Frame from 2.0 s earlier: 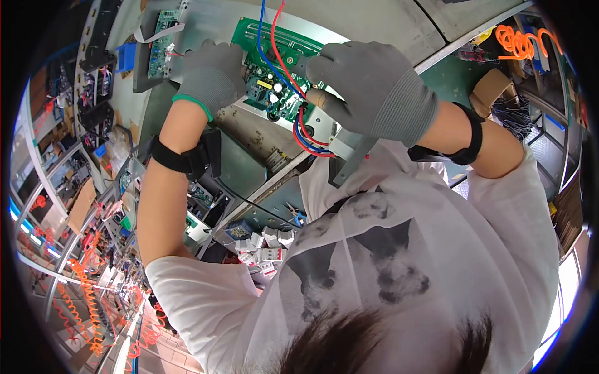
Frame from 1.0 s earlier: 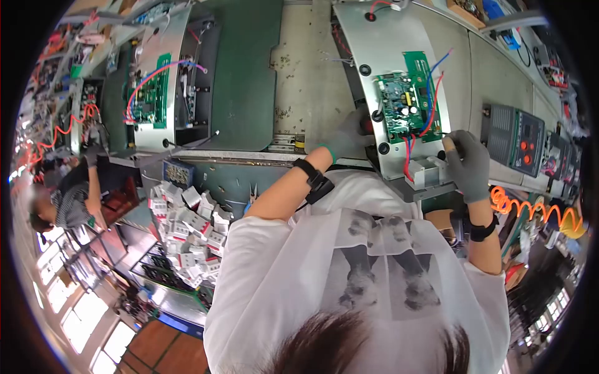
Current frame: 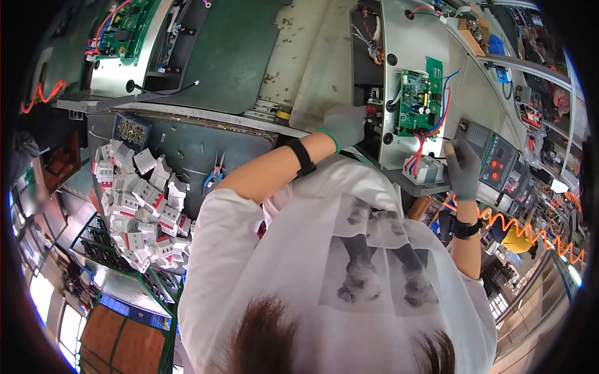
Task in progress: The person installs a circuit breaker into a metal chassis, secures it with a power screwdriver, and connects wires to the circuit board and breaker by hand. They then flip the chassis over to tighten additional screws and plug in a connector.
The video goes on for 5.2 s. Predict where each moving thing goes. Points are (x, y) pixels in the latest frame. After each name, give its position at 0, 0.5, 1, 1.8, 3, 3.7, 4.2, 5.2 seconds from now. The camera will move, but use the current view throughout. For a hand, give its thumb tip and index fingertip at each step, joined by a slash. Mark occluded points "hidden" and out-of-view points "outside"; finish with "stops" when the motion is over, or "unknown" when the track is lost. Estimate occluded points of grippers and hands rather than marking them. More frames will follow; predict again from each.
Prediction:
black cable with white connector: (394, 102) (394, 99) (394, 99) (384, 100) (378, 99) (381, 98) (383, 99) (390, 104)
left hand: (364, 123)/(360, 117) (354, 117)/(344, 120) (339, 97)/(340, 101) (367, 103)/(362, 95) (378, 103)/(376, 96) (375, 104)/(374, 106) (376, 107)/(377, 108) (370, 115)/(369, 102)
right hand: (449, 146)/(450, 148) (452, 148)/(453, 150) (450, 147)/(451, 149) (450, 148)/(450, 148) (449, 148)/(450, 148) (447, 146)/(448, 147) (447, 146)/(448, 147) (401, 108)/(402, 99)

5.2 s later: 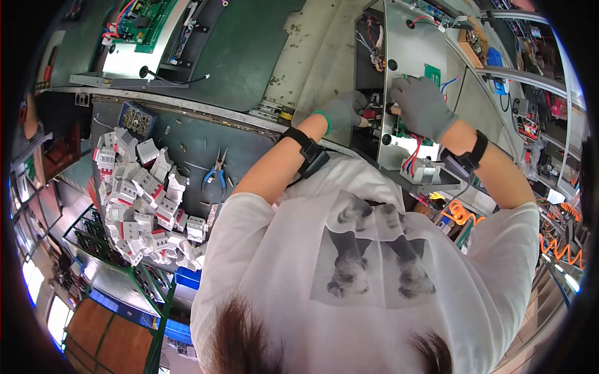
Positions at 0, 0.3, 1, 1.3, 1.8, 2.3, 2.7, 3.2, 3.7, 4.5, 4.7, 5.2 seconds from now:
black cable with white connector: (387, 108) (389, 107) (420, 95) (406, 99) (399, 98) (399, 99) (400, 99) (394, 102) stops
thin red and black wire with white connector: hidden hidden hidden hidden (366, 29) (371, 26) (385, 28) (379, 61) (381, 65) (385, 69) (386, 67) (389, 64)
left hand: (367, 118)/(367, 106) (368, 107)/(369, 96) (417, 101)/(418, 89) (420, 105)/(414, 95) (371, 28)/(359, 28) (381, 31)/(370, 31) (392, 39)/(390, 36) (379, 71)/(379, 65) (380, 73)/(389, 70) (382, 75)/(387, 73) (383, 72)/(386, 66) (384, 74)/(389, 65)
right hand: (398, 109)/(398, 100) (400, 112)/(404, 105) (439, 101)/(440, 98) (425, 96)/(423, 92) (421, 84)/(412, 92) (431, 85)/(419, 93) (428, 83)/(417, 90) (415, 66)/(406, 75) (412, 62)/(404, 73) (409, 61)/(402, 72) (410, 61)/(403, 72) (414, 61)/(405, 71)

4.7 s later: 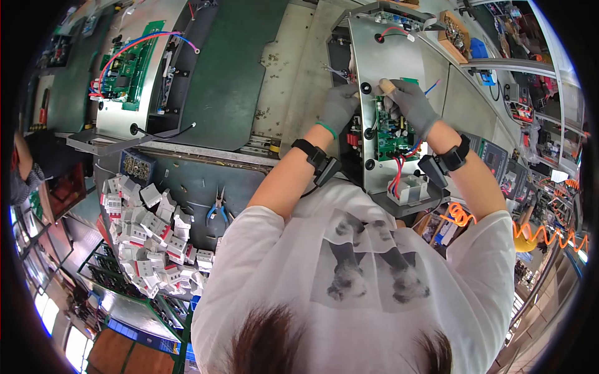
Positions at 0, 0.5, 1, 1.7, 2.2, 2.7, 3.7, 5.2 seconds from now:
thin red and black wire with white connector: (363, 90) (364, 87) (374, 97) (369, 105) (364, 105) (367, 114) (361, 100) (363, 91)
left hand: (360, 96)/(363, 88) (361, 99)/(365, 88) (364, 91)/(369, 81) (381, 108)/(378, 101) (369, 114)/(370, 104) (372, 120)/(369, 108) (351, 107)/(347, 98) (362, 104)/(366, 90)
right hand: (383, 83)/(378, 95) (387, 84)/(380, 94) (393, 101)/(383, 105) (387, 113)/(388, 108) (380, 109)/(375, 110) (379, 118)/(380, 115) (388, 104)/(395, 103) (370, 105)/(368, 84)

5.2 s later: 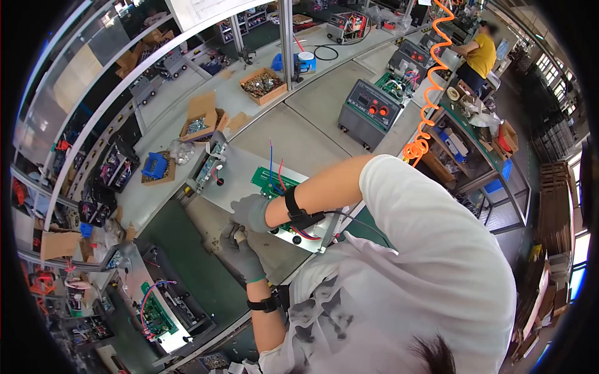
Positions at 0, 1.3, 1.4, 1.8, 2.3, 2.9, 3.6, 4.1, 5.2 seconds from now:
thin red and black wire with white connector: (235, 224) (241, 219) (244, 218) (245, 209) (252, 208) (253, 206) (253, 216) stops
left hand: (238, 233)/(232, 225) (240, 223)/(232, 222) (243, 223)/(234, 221) (252, 222)/(242, 222) (253, 223)/(255, 222) (254, 222)/(257, 217) (259, 224)/(257, 218) (267, 223)/(257, 216) (230, 185)/(214, 172)
right hand: (248, 222)/(238, 214) (247, 219)/(242, 212) (248, 218)/(244, 210) (241, 206)/(242, 203) (256, 205)/(257, 199) (257, 209)/(260, 195) (255, 215)/(257, 201) (259, 224)/(258, 208) (365, 176)/(370, 166)

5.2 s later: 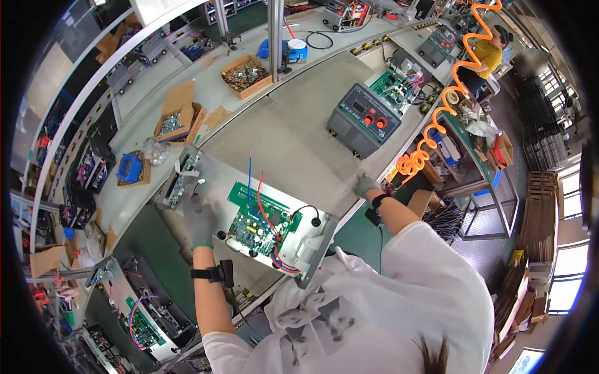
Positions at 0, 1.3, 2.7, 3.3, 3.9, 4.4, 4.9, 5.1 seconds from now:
short red and black lead with white plug: (197, 187) (200, 200) (190, 198) stops
gray ribbon cable: (192, 168) (192, 168) (192, 168) (197, 166) (210, 192) (214, 199) (202, 200) (207, 215)
left hand: (205, 203)/(188, 188) (205, 199)/(198, 197) (187, 209)/(163, 204) (192, 220)/(171, 213) (212, 229)/(212, 221) (252, 234)/(241, 233) (237, 239)/(231, 235) (216, 240)/(211, 234)
right hand: (352, 186)/(359, 174) (257, 147)/(254, 143) (186, 195)/(189, 198) (191, 186)/(199, 171) (227, 205)/(225, 207) (252, 228)/(244, 225) (238, 233)/(226, 225) (223, 230)/(208, 225)

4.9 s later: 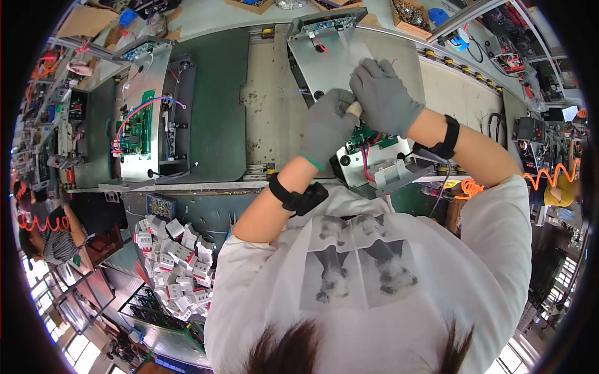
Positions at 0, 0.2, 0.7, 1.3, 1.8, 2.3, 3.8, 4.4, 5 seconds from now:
red and blue wire pair: (376, 138) (376, 138) (376, 138) (376, 138) (376, 138) (376, 138) (408, 126) (396, 136) (387, 136)
gray ribbon cable: (352, 52) (350, 66) (342, 49) (339, 45) (338, 47) (345, 64) stops
left hand: (359, 107)/(351, 100) (348, 88)/(343, 81) (343, 114)/(327, 94) (345, 120)/(329, 95) (344, 122)/(325, 98) (326, 97)/(320, 91) (368, 139)/(363, 127) (330, 150)/(324, 141) (350, 168)/(343, 158)
right hand: (362, 104)/(360, 87) (362, 88)/(355, 70) (348, 89)/(342, 83) (345, 93)/(341, 90) (343, 92)/(339, 91) (377, 60)/(385, 59) (374, 150)/(372, 139) (411, 162)/(407, 154) (380, 164)/(384, 163)

